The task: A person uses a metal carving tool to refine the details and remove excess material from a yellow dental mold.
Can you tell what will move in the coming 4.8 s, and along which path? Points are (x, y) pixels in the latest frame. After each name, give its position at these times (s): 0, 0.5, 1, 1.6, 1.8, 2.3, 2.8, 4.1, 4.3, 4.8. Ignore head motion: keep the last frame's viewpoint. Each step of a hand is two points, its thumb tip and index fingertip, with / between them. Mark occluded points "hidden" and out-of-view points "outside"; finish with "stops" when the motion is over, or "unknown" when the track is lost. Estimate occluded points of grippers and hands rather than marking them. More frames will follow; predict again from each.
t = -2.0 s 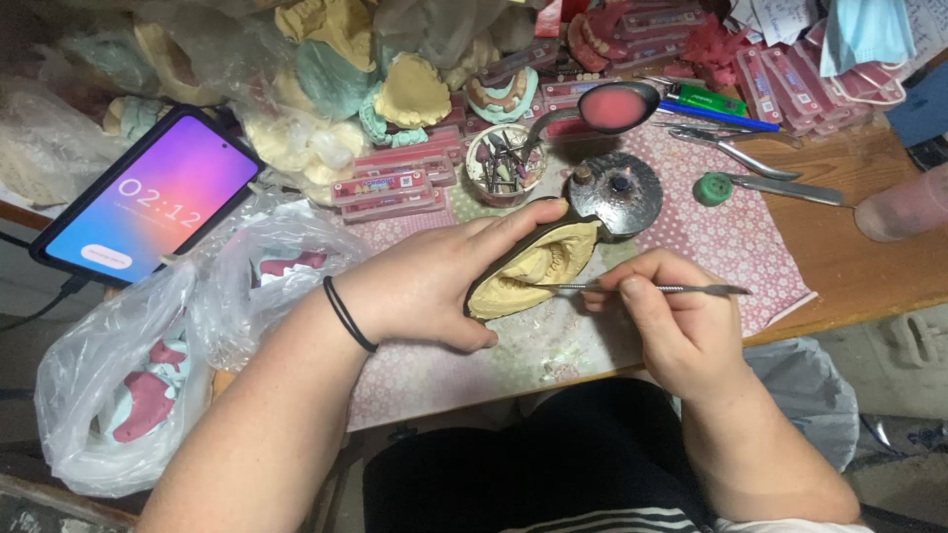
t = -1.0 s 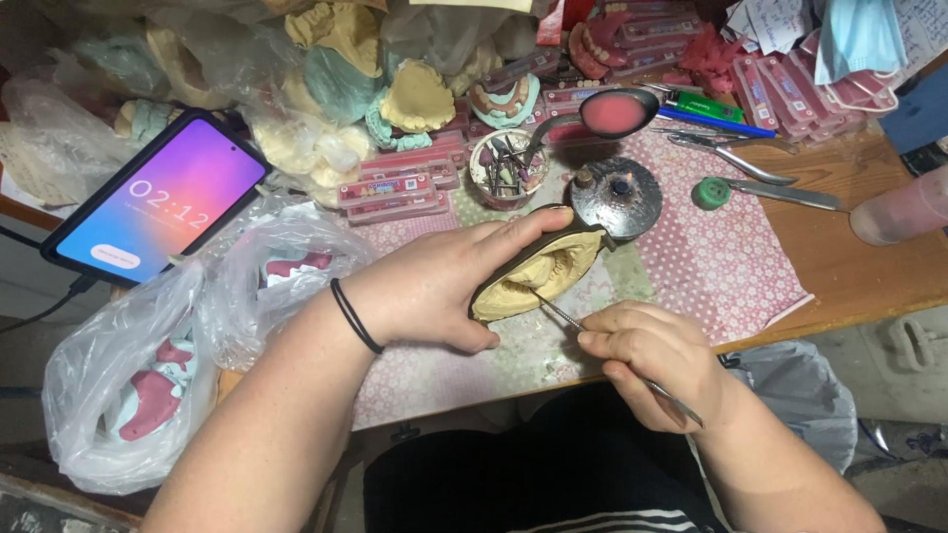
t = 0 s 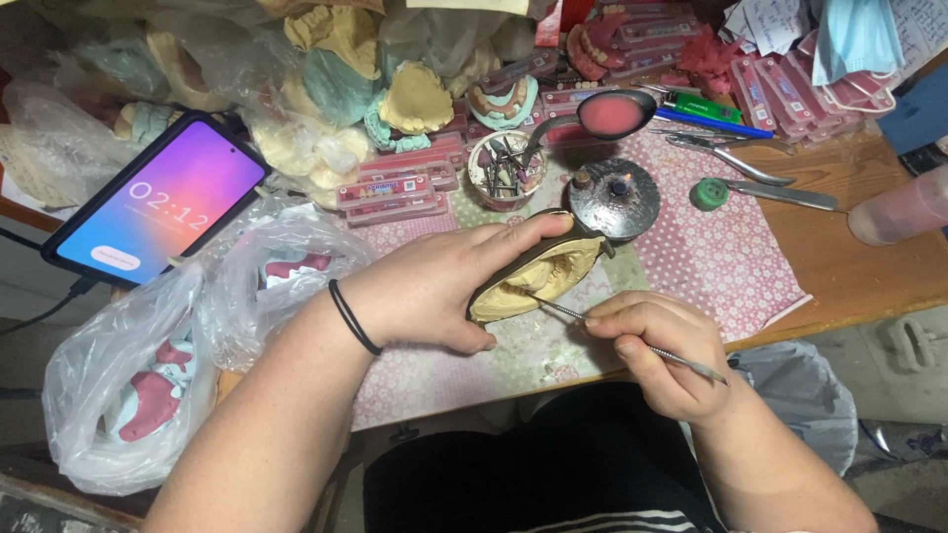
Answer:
yellow dental mold in dark metal flask: (538, 277) (537, 276) (537, 277) (537, 277) (536, 277) (528, 261) (519, 257) (530, 251) stops
thin metal carving tool: (627, 339) (638, 331) (651, 341) (639, 319) (643, 329) (654, 323) (753, 244) (751, 213) stops
left hand: (479, 341)/(569, 221) (480, 341)/(571, 221) (480, 342)/(568, 224) (479, 342)/(569, 223) (479, 341)/(569, 224) (485, 341)/(549, 191) (489, 350)/(533, 187) (503, 323)/(540, 175) (499, 323)/(543, 180) (501, 332)/(544, 180)
right hand: (625, 341)/(596, 329) (635, 331)/(603, 321) (652, 341)/(618, 331) (643, 319)/(612, 312) (650, 326)/(618, 326) (652, 320)/(625, 317) (766, 222)/(737, 233) (774, 198)/(730, 198) stops

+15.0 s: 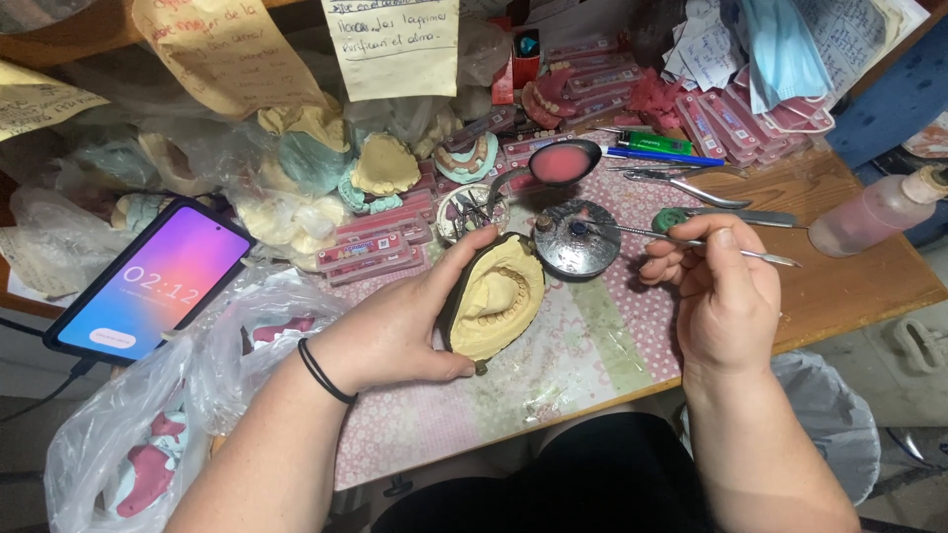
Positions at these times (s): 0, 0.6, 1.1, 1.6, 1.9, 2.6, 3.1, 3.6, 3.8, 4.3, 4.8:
thin metal carving tool: (698, 244) (698, 244) (697, 245) (624, 339) (609, 337) (601, 347) (575, 352) (571, 332) (569, 330) (576, 327) (586, 318)
right hand: (718, 229)/(681, 231) (720, 230)/(681, 231) (719, 228)/(681, 231) (646, 339)/(614, 335) (626, 336)/(600, 333) (608, 344)/(588, 343) (562, 349)/(565, 353) (550, 320)/(547, 340) (545, 324)/(532, 332) (555, 323)/(537, 320) (562, 305)/(547, 307)

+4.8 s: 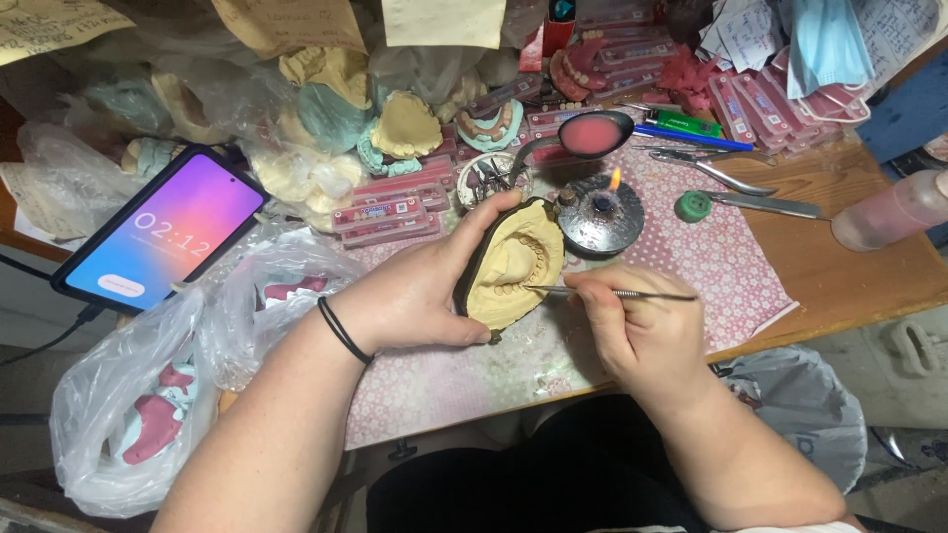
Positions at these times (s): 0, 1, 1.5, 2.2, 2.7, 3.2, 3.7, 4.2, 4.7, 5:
thin metal carving tool: (610, 293) (626, 313) (626, 313) (600, 365) (612, 353) (612, 356) (613, 353) (624, 353) (623, 340) (609, 362)
left hand: (485, 341)/(519, 194) (482, 342)/(524, 195) (483, 341)/(524, 195) (479, 342)/(527, 204) (475, 339)/(531, 210) (474, 338)/(532, 212) (474, 337)/(532, 212) (470, 336)/(537, 219) stops
right hand: (588, 279)/(570, 281) (623, 308)/(596, 302) (619, 306)/(592, 303) (592, 373)/(572, 352) (611, 358)/(584, 334) (614, 361)/(585, 343) (614, 357)/(586, 337) (627, 354)/(597, 338) (614, 339)/(591, 323) (597, 369)/(578, 344)

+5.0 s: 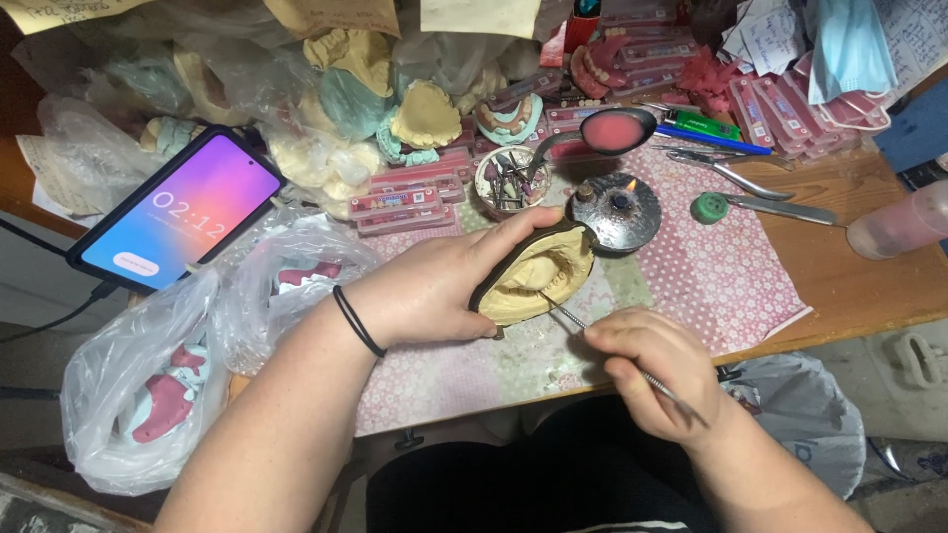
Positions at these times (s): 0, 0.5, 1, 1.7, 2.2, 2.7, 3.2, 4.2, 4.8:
thin metal carving tool: (624, 358) (631, 366) (658, 358) (747, 236) (744, 227) stops
left hand: (480, 329)/(559, 215) (481, 328)/(561, 218) (481, 326)/(565, 225) (492, 339)/(539, 194) (498, 333)/(527, 174) (500, 332)/(531, 190) stops
right hand: (611, 365)/(592, 339) (631, 376)/(599, 358) (660, 357)/(622, 348) (764, 213)/(726, 216) (768, 212)/(720, 212) (770, 215)/(725, 216) stops

